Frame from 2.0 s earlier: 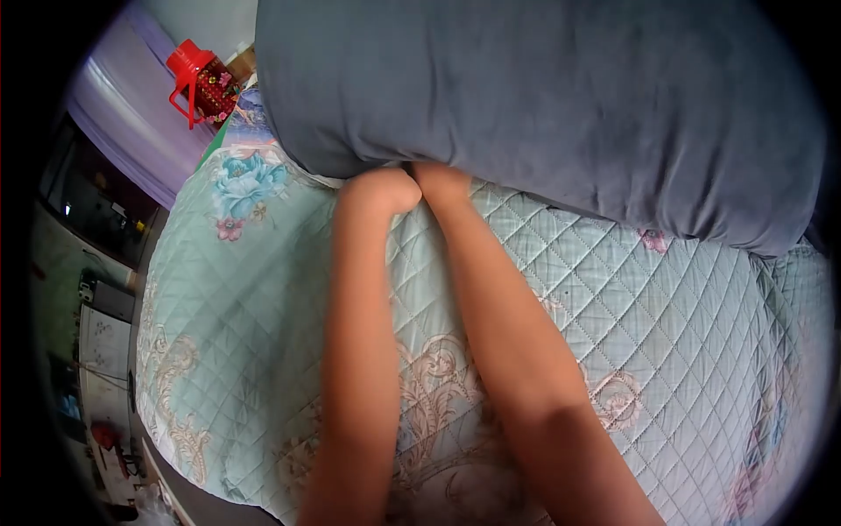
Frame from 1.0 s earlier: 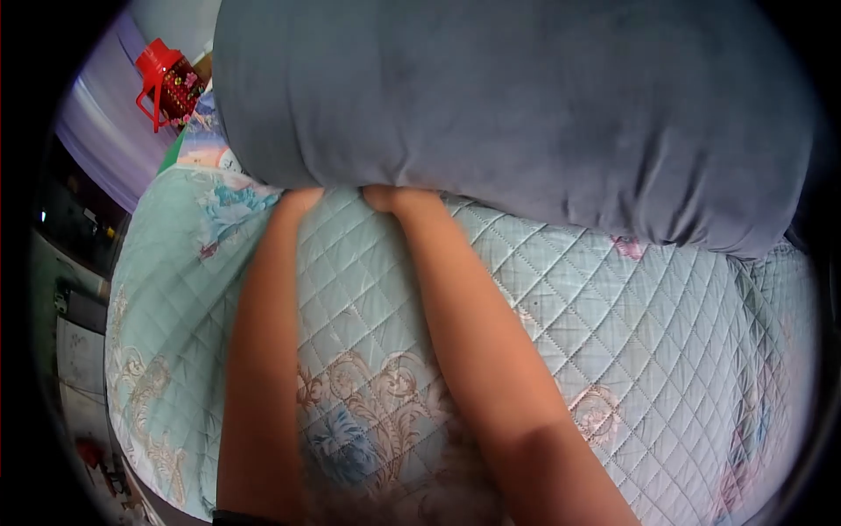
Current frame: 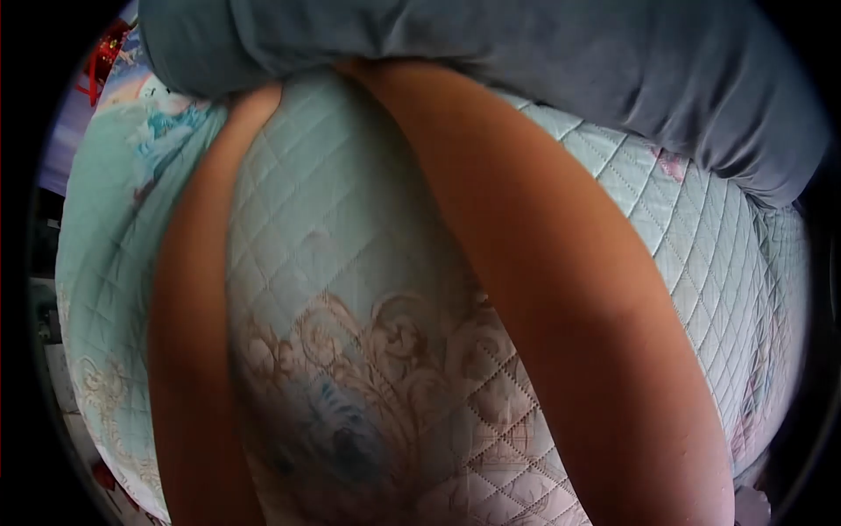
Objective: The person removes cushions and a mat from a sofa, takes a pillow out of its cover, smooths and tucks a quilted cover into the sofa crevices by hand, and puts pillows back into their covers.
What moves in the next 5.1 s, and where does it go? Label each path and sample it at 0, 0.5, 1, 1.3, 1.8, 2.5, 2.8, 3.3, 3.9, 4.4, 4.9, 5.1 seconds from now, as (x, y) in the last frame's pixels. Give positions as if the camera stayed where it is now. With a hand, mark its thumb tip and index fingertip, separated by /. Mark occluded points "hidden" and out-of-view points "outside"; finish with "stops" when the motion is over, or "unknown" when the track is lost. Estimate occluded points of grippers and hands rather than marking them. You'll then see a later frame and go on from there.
mint floral quilted sofa cover: (401, 348) (413, 326) (409, 372) (420, 437) (332, 457) (172, 365) hidden (114, 283) (114, 251) hidden (240, 361) (236, 342)
left hand: (279, 62)/(267, 42) (281, 54)/(267, 38) (306, 339)/(276, 258) (292, 336)/(280, 255) (274, 320)/(269, 236) (179, 295)/(174, 239) (92, 129)/(96, 103) (134, 119)/(144, 93) (116, 76)/(120, 65) unknown

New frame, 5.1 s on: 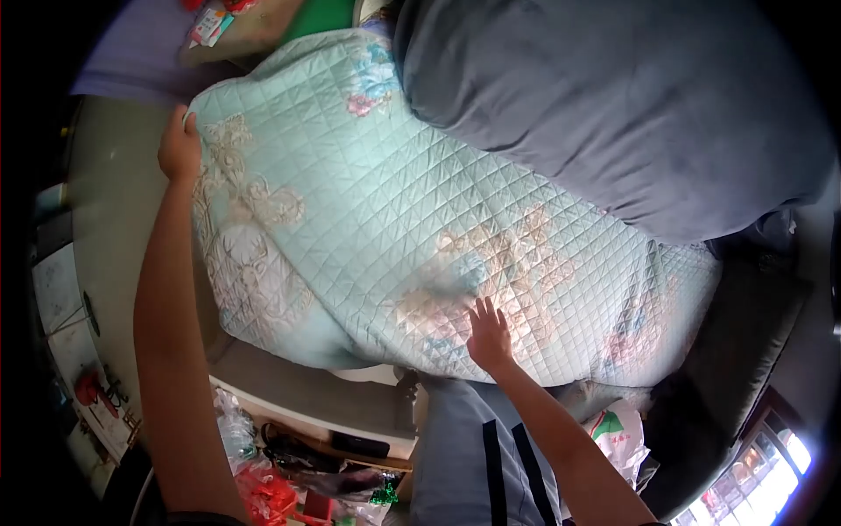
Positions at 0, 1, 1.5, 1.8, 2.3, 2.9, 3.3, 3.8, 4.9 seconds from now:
mint floral quilted sofa cover: (453, 237) (447, 249) (439, 236) (435, 253) (439, 245) (528, 259) stops
white plastic bag of pink pieces: (618, 441) (618, 441) (618, 441) (618, 441) (618, 441) (618, 441) (618, 441) (620, 453) (657, 397)
left hand: (195, 118)/(188, 123) (171, 284)/(173, 286) (246, 253)/(226, 247) (236, 255)/(216, 244) (243, 247)/(221, 238) (405, 361)/(410, 337) (487, 373)/(483, 365) (637, 459)/(632, 444) (661, 449)/(655, 444)
right hand: (474, 335)/(474, 308) (453, 343)/(456, 319) (425, 315)/(429, 291) (280, 242)/(268, 205) (379, 252)/(385, 216) (516, 429)/(518, 425) (571, 414)/(570, 406) (641, 475)/(653, 480) (692, 458)/(689, 457)

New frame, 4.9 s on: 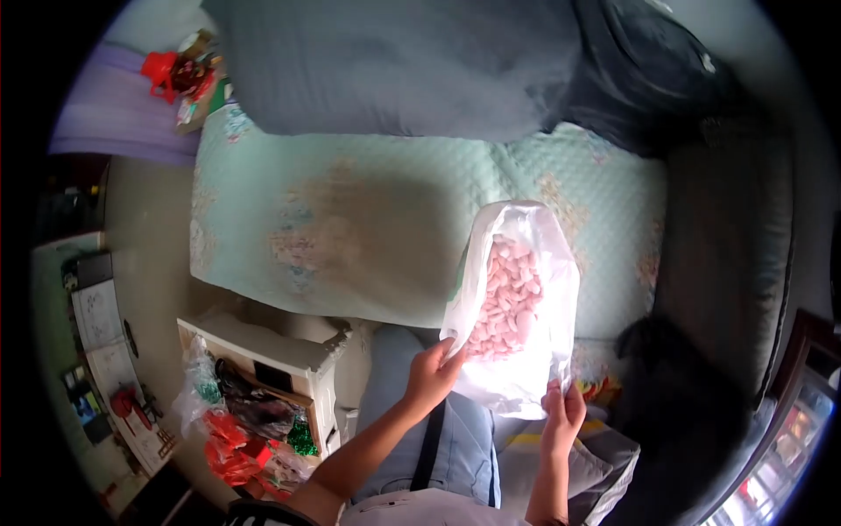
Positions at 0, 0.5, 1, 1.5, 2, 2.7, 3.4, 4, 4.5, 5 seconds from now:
white plastic bag of pink pieces: (513, 305) (293, 215) (261, 202) stops
grey pillow with yellow stripes: (559, 467) (559, 467) (559, 467) (559, 467) (558, 472) (697, 334) (667, 259) stops
unzipped grey pillow with white insert: (611, 467) (611, 467) (611, 467) (611, 467) (611, 467) (611, 467) (611, 467) (600, 472) (598, 417) (606, 227)
left hand: (464, 354)/(461, 349) (206, 215)/(216, 217) (233, 276)/(227, 269) (351, 302)/(352, 303) (511, 330)/(506, 329) (488, 357)/(490, 333) (507, 382)/(504, 377) (516, 374)/(511, 371) (542, 394)/(538, 384) (543, 238)/(542, 233)
right hand: (556, 388)/(549, 387) (270, 204)/(292, 213) (393, 302)/(396, 300) (537, 450)/(555, 452) (562, 491)/(577, 485) (731, 362)/(739, 364) (599, 413)/(596, 414) (618, 471)/(619, 477) (664, 485)/(651, 491) (640, 332)/(648, 327)

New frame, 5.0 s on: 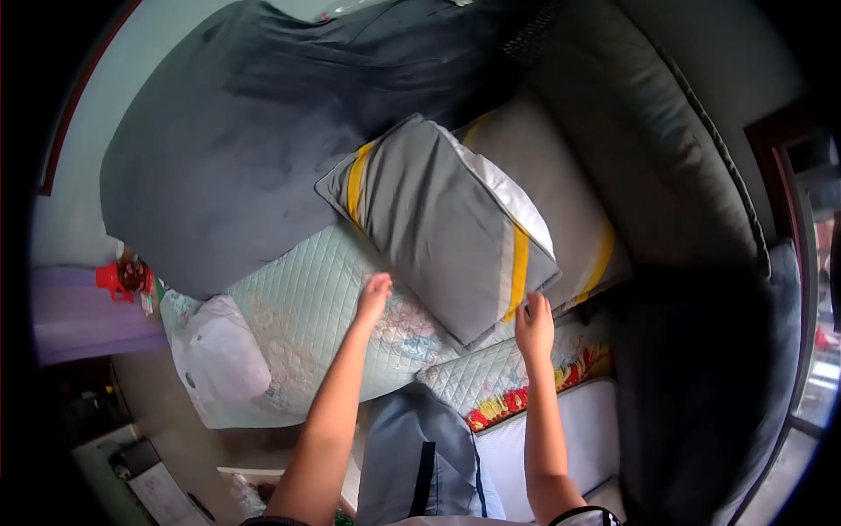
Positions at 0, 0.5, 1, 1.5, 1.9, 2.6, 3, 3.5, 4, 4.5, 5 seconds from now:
grey pillow with yellow stripes: (559, 197) (559, 197) (559, 197) (539, 200) (533, 220) (594, 224) stops
unzipped grey pillow with white insert: (440, 230) (439, 226) (448, 222) (458, 218) (449, 232) (400, 258) (398, 242) (527, 170) (542, 183) (559, 200) (559, 200)
dark navy cushion cover: (696, 375) (696, 375) (696, 375) (696, 375) (696, 375) (696, 375) (696, 375) (696, 375) (696, 375) (707, 368) (714, 381)
left hand: (386, 280)/(388, 274) (392, 441)/(388, 442) (452, 255)/(442, 226) (512, 243)/(516, 240) (451, 305)/(448, 305) (401, 340)/(396, 343) (403, 332)/(388, 323) (527, 210)/(512, 201) (513, 287)/(495, 260) (518, 326)/(515, 326) (459, 328)/(457, 327)
right hand: (520, 306)/(530, 295) (538, 275)/(569, 260) (529, 277)/(535, 270) (623, 259)/(619, 270) (595, 308)/(605, 297) (547, 235)/(551, 235) (447, 250)/(448, 250) (592, 184)/(599, 181) (607, 318)/(606, 316) (640, 314)/(648, 309) (678, 290)/(683, 293)

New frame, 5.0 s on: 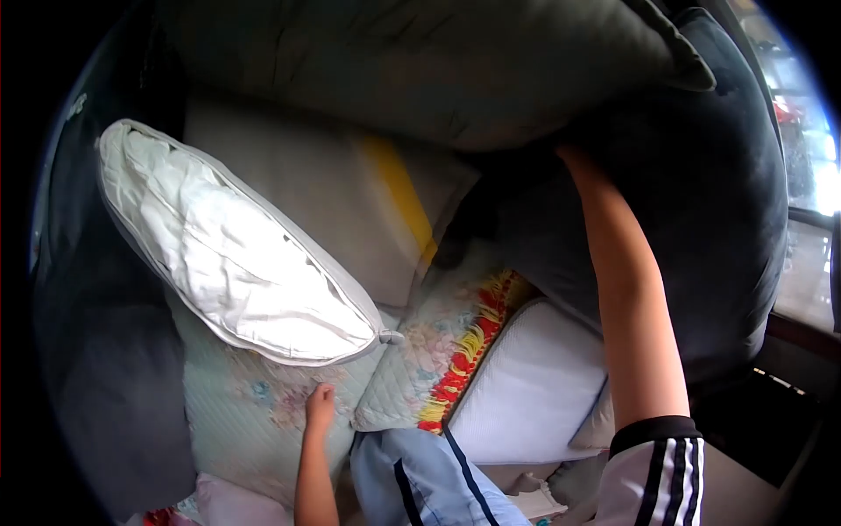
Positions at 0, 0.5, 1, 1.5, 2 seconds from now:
dark navy cushion cover: (670, 217) (654, 222) (655, 214) (632, 221) (619, 219)
left hand: (328, 387)/(328, 385) (340, 410)/(341, 407) (349, 400)/(343, 389) (354, 390)/(353, 388) (366, 406)/(365, 401)
right hand: (553, 148)/(563, 145) (504, 189)/(524, 179) (531, 130)/(543, 118) (462, 207)/(469, 190) (451, 211)/(458, 192)

